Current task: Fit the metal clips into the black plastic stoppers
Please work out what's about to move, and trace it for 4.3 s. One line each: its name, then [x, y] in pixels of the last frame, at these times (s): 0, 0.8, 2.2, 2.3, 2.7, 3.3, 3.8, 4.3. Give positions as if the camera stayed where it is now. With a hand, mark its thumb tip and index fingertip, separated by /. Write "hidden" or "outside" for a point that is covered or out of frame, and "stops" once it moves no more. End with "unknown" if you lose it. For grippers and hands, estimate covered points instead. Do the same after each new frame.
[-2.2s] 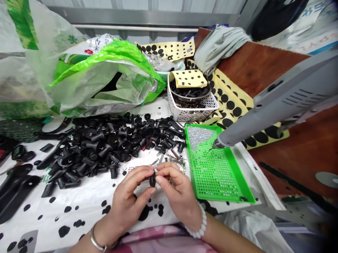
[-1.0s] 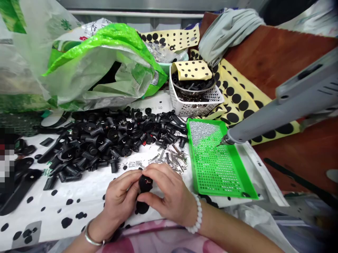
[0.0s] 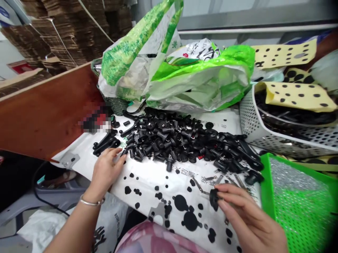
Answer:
black round stopper cap with metal clip: [214, 199] [206, 208] [198, 197] [198, 195] [199, 199] [199, 202] [201, 197] [202, 196]
black plastic stopper tube: [121, 153] [180, 194] [187, 191] [187, 189] [189, 194] [189, 198] [192, 195] [193, 193]
left hand: [127, 154]/[125, 149] [177, 198]/[182, 188] [183, 191]/[191, 177] [182, 191]/[190, 176] [186, 195]/[193, 191] [189, 198]/[196, 195] [190, 196]/[197, 191] [195, 199]/[196, 192]
right hand: [222, 203]/[220, 199] [215, 215]/[215, 207] [205, 201]/[203, 195] [206, 200]/[203, 194] [208, 205]/[205, 198] [198, 213]/[198, 190] [199, 212]/[199, 186] [203, 212]/[201, 183]

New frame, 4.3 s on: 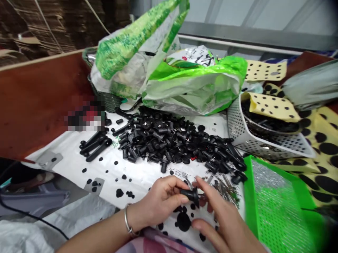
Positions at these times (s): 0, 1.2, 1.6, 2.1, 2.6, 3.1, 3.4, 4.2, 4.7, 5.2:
black round stopper cap: hidden hidden hidden hidden hidden [211, 149] [211, 172] [174, 174] [184, 184] [188, 185]
thin metal clip: hidden hidden hidden hidden hidden hidden [239, 195] [211, 189] [197, 186] [197, 193]
left hand: [189, 200]/[189, 193] [169, 134]/[168, 117] [183, 164]/[188, 157] [191, 163]/[191, 157] [205, 143]/[203, 140] [214, 149]/[207, 145] [219, 176]/[207, 166] [180, 177]/[173, 168] [188, 188]/[183, 174] [191, 195]/[188, 177]
right hand: [196, 212]/[195, 184] [229, 195]/[224, 184] [207, 182]/[205, 185] [201, 187]/[198, 185] [201, 215]/[191, 209] [240, 216]/[231, 212] [247, 203]/[243, 197] [203, 211]/[194, 211] [206, 198]/[198, 196] [205, 198]/[198, 202]

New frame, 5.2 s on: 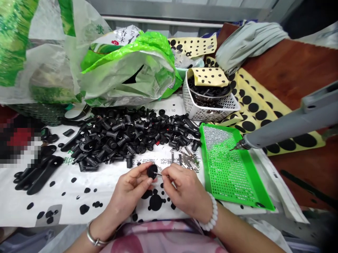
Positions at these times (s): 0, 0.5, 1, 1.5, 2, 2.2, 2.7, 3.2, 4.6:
black round stopper cap: [152, 171] [154, 172] [151, 175] [148, 181] [146, 185] [147, 182] [146, 184] [147, 184] [151, 183]
thin metal clip: [159, 174] [157, 173] [148, 175] [150, 174] [151, 183] [150, 180] [149, 183] [151, 182] hidden
left hand: [154, 179]/[153, 163] [152, 177]/[154, 164] [153, 183]/[153, 166] [144, 188]/[147, 174] [139, 182]/[147, 177] [140, 181]/[147, 177] [141, 181]/[148, 179] [143, 183]/[152, 176] [103, 186]/[106, 174]
right hand: [165, 176]/[162, 181] [161, 174]/[159, 181] [157, 177]/[154, 177] [152, 179]/[152, 179] [151, 189]/[147, 181] [146, 194]/[145, 175] [145, 198]/[142, 172] [154, 184]/[148, 183] [158, 183]/[153, 180]

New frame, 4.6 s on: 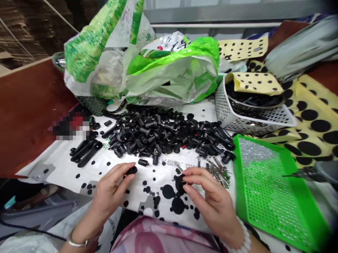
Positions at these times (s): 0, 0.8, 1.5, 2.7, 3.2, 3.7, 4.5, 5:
black round stopper cap: [180, 184] [173, 190] [175, 197] [186, 178] [186, 179] [188, 182] hidden hidden
black plastic stopper tube: [131, 171] [164, 187] [166, 193] [179, 179] [178, 178] [182, 182] hidden hidden
left hand: [133, 175]/[135, 165] [163, 192]/[173, 182] [168, 194]/[176, 198] [177, 182]/[185, 175] [180, 183]/[186, 179] [177, 185]/[185, 179] [172, 153]/[176, 144] [185, 139]/[183, 135]
right hand: [187, 187]/[183, 182] [181, 192]/[175, 187] [179, 208]/[170, 185] [183, 193]/[183, 171] [181, 194]/[181, 166] [184, 185]/[189, 194] [199, 170]/[200, 171] [205, 168]/[198, 168]

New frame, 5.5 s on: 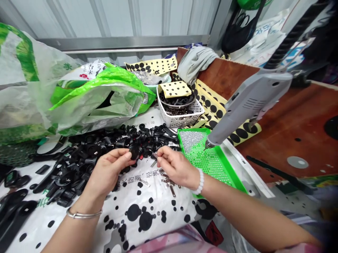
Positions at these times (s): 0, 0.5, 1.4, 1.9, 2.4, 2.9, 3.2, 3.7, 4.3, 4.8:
black round stopper cap: [134, 152] [142, 170] [142, 176] [143, 179] [141, 182] [142, 187] [138, 193] [135, 196] [135, 187] [151, 184]
thin metal clip: [155, 155] [149, 170] [143, 176] [145, 180] [143, 180] [143, 185] [141, 191] [138, 195] [138, 185] [145, 182]
left hand: [132, 153]/[133, 152] [139, 171]/[139, 170] [143, 181]/[141, 169] [145, 185]/[143, 174] [138, 185]/[141, 175] [138, 187]/[144, 184] [139, 190]/[144, 188] [132, 191]/[138, 188] [135, 187]/[141, 187] [113, 199]/[117, 184]
right hand: [159, 158]/[156, 159] [156, 170]/[154, 174] [146, 179]/[144, 177] [147, 180]/[145, 182] [140, 190]/[138, 176] [134, 201]/[137, 182] [130, 207]/[132, 187] [126, 206]/[132, 189] [132, 195]/[133, 181] [156, 182]/[153, 182]

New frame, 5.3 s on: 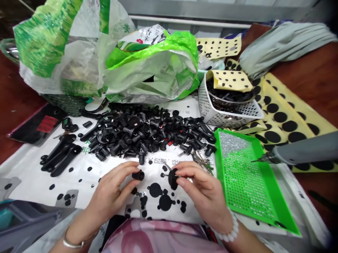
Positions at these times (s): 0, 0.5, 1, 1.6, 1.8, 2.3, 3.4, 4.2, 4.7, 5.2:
black round stopper cap: [173, 179] [164, 188] [171, 185] [173, 183] [174, 180] [174, 176] [174, 176] [174, 174] hidden hidden
black plastic stopper tube: [138, 175] [156, 186] [163, 182] [165, 182] [167, 180] [165, 176] [165, 177] [168, 174] hidden hidden
left hand: [136, 179]/[138, 170] [153, 187]/[160, 178] [160, 187]/[167, 177] [165, 186]/[170, 181] [167, 184]/[173, 177] [169, 180]/[174, 175] [168, 180]/[174, 176] [164, 176]/[171, 168] [134, 137]/[135, 122] [126, 168]/[132, 161]
right hand: [180, 179]/[177, 177] [174, 191]/[168, 186] [174, 195]/[170, 173] [178, 192]/[170, 175] [179, 188]/[174, 172] [176, 187]/[175, 162] [171, 184]/[172, 168] [174, 180]/[171, 167] [190, 162]/[186, 162] [175, 159]/[173, 161]

